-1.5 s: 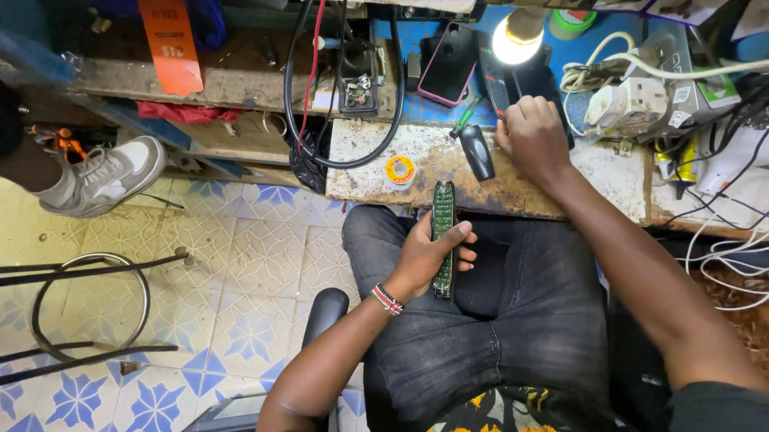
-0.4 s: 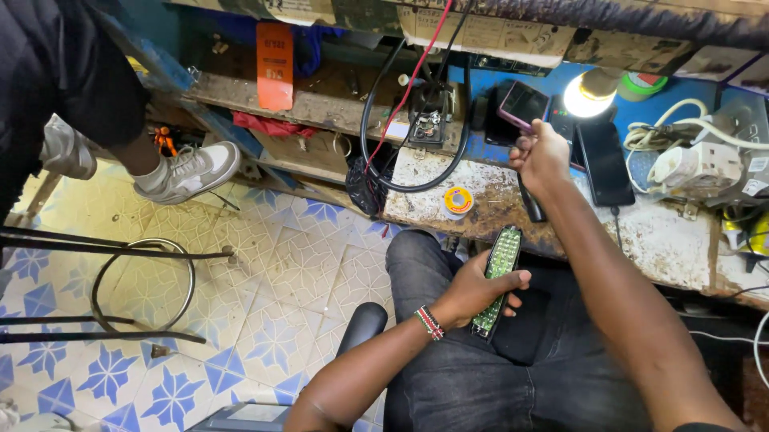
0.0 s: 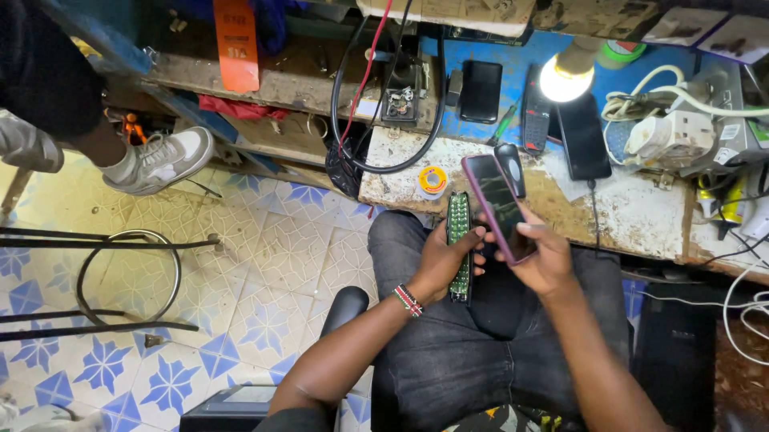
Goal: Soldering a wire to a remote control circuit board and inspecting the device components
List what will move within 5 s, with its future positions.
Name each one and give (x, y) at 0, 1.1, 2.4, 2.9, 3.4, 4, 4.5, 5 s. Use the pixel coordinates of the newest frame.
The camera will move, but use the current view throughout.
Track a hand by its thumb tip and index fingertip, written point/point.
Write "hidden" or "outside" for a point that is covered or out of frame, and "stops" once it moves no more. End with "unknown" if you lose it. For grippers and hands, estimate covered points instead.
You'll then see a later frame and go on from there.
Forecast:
remote control body with green circuit board: (459, 245) (464, 234) hidden hidden hidden hidden (485, 283) hidden
smartphone in pink case: (499, 208) (526, 252) (498, 276) (495, 277) (486, 273) stops
left hand: (481, 234)/(474, 234) (471, 237)/(471, 218) (482, 247)/(495, 234) (489, 252)/(495, 235) (488, 263)/(488, 235) (487, 253)/(488, 234) stops
right hand: (523, 234)/(503, 200) (564, 253)/(503, 244) (533, 271)/(475, 270) (529, 273)/(478, 272) (520, 266)/(467, 268) stops

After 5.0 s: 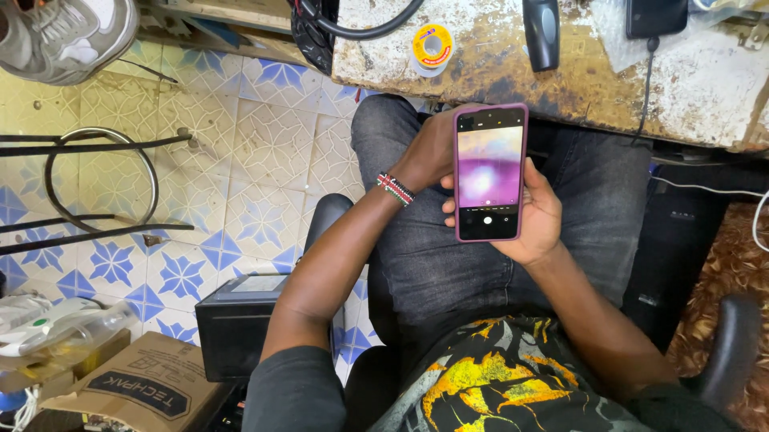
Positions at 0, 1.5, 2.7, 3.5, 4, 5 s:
remote control body with green circuit board: hidden (446, 134) (489, 148) (468, 146) (465, 145) (482, 153)
black remote front cover with buttons: hidden outside (483, 230) (439, 175) (429, 173) (479, 183)
smartphone in pink case: (490, 173) (484, 31) stops
left hand: (492, 139)/(496, 113) (464, 113)/(472, 85) (486, 117)/(507, 124) (485, 117)/(487, 111) (470, 111)/(487, 101) (486, 140)/(488, 108)
right hand: (533, 161)/(472, 163) outside (521, 143)/(525, 165) (459, 203)/(486, 158) (455, 199)/(480, 160) (495, 183)/(497, 170)

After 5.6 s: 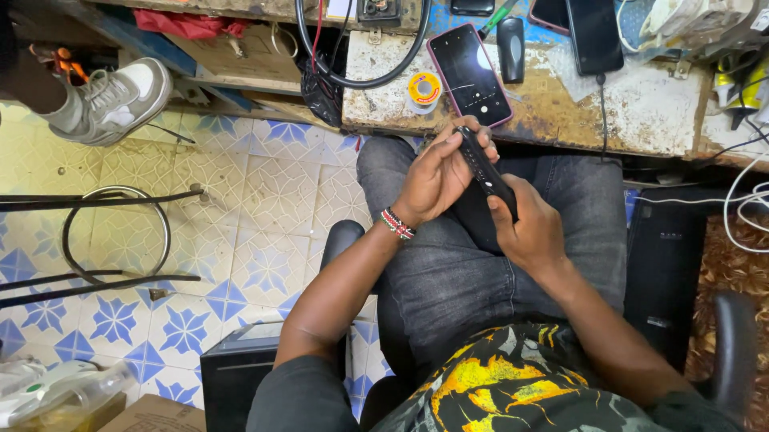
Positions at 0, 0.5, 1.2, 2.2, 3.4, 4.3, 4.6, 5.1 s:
remote control body with green circuit board: (484, 174) (480, 177) (483, 178) (495, 179) (493, 173) (476, 166) (480, 162) (456, 158)
black remote front cover with buttons: (485, 173) (481, 176) (484, 177) (495, 178) hidden hidden (484, 160) (456, 153)
left hand: (459, 135)/(475, 125) (461, 141)/(476, 131) (473, 150)/(480, 130) (457, 142)/(495, 118) (489, 157)/(499, 143) (449, 127)/(456, 118) (469, 143)/(477, 130) (452, 156)/(453, 125)
right hand: (489, 197)/(499, 176) (484, 203)/(495, 181) (489, 201)/(500, 178) (510, 192)/(491, 193) (491, 187)/(500, 188) (485, 197)/(496, 178) (490, 195)/(504, 173) (497, 201)/(483, 185)

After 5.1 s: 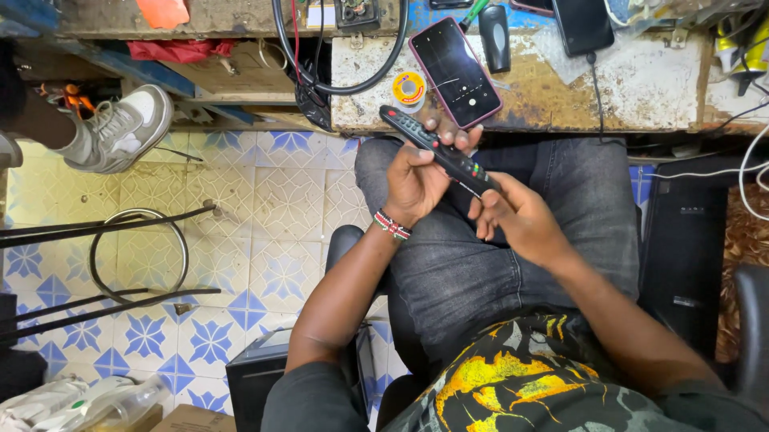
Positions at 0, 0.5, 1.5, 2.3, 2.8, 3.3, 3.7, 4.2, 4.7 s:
remote control body with green circuit board: (440, 154) (471, 138) (457, 149) (446, 143) (442, 145) (445, 139) stops
black remote front cover with buttons: (440, 149) (471, 136) hidden hidden hidden hidden hidden hidden hidden
black remote battery cover: (494, 38) (494, 38) (494, 38) (494, 38) (494, 29) (474, 167) (459, 178) (449, 176) (450, 178)
left hand: (434, 152)/(433, 121) (468, 156)/(469, 103) (461, 152)/(456, 119) (459, 136)/(461, 122) (457, 138)/(460, 128) (444, 131)/(450, 116) (462, 146)/(454, 125) (419, 126)/(472, 137) (422, 125)/(477, 127)
right hand: (485, 193)/(471, 178) (497, 182)/(506, 154) (480, 184)/(492, 152) (495, 65)/(515, 40) (500, 57)/(524, 13) (484, 173)/(488, 124) (456, 189)/(467, 148) (443, 213)/(449, 165) (445, 209)/(450, 166)

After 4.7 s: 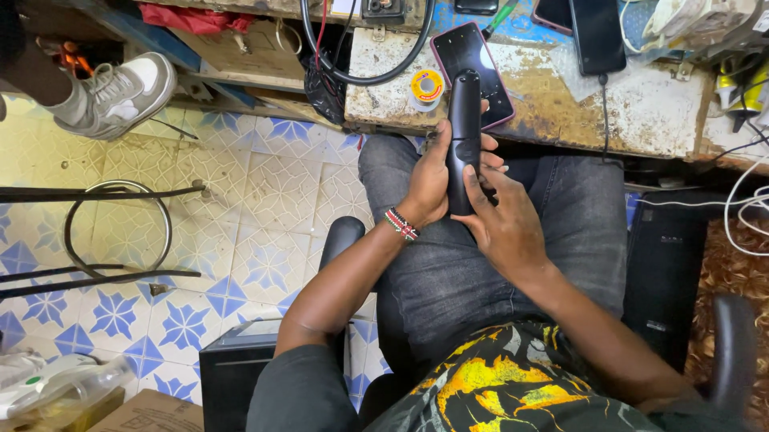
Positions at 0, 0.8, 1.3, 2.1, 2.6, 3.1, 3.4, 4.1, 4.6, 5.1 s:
remote control body with green circuit board: (465, 140) (482, 153) (502, 177) (495, 181) (491, 165) (477, 178) (480, 177) (468, 174) (464, 179) (473, 177)
black remote front cover with buttons: hidden (477, 153) (485, 162) (499, 179) (491, 165) (477, 178) (480, 177) (464, 173) (463, 179) (473, 177)
black remote battery cover: (464, 176) (495, 189) (509, 215) (501, 220) hidden hidden hidden hidden hidden hidden
left hand: (441, 123)/(493, 131) (479, 146)/(482, 120) (481, 159)/(513, 130) (502, 189)/(512, 140) (468, 143)/(514, 138) (463, 134)/(483, 128) (484, 155)/(473, 137) (461, 134)/(461, 126) (434, 122)/(469, 124) (455, 138)/(487, 124)
right hand: (454, 208)/(466, 165) (476, 204)/(496, 153) (534, 208)/(485, 228) (511, 224)/(473, 228) (483, 213)/(478, 224) (467, 222)/(481, 216) (476, 205)/(485, 182) (471, 221)/(481, 201) (462, 238)/(467, 239) (462, 224)/(466, 216)

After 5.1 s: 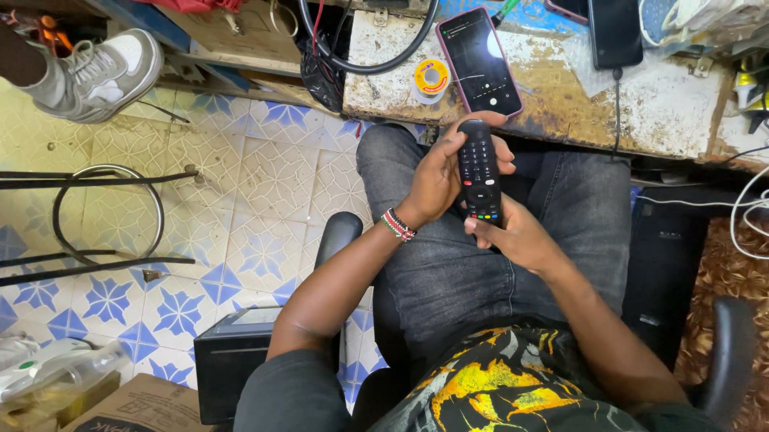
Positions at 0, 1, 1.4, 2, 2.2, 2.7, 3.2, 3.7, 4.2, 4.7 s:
remote control body with green circuit board: (479, 174) (532, 203) (523, 204) (521, 189) (504, 155) (507, 180) (508, 162) (512, 166) hidden hidden
smartphone in pink case: (478, 65) (478, 65) (478, 65) (478, 65) (478, 65) (506, 73) (528, 229) (533, 234) stops
left hand: (462, 133)/(497, 118) (547, 260)/(582, 244) (542, 257)/(577, 242) (526, 201)/(549, 171) (505, 171)/(520, 148) (503, 188)/(519, 174) (511, 178)/(531, 153) (517, 186)/(534, 160) stops
right hand: (465, 222)/(469, 213) (499, 195)/(507, 159) (496, 201)/(495, 166) (511, 206)/(509, 183) (533, 136)/(544, 107) (499, 120)/(537, 77) (510, 278)/(569, 213) (513, 288)/(577, 222) stops

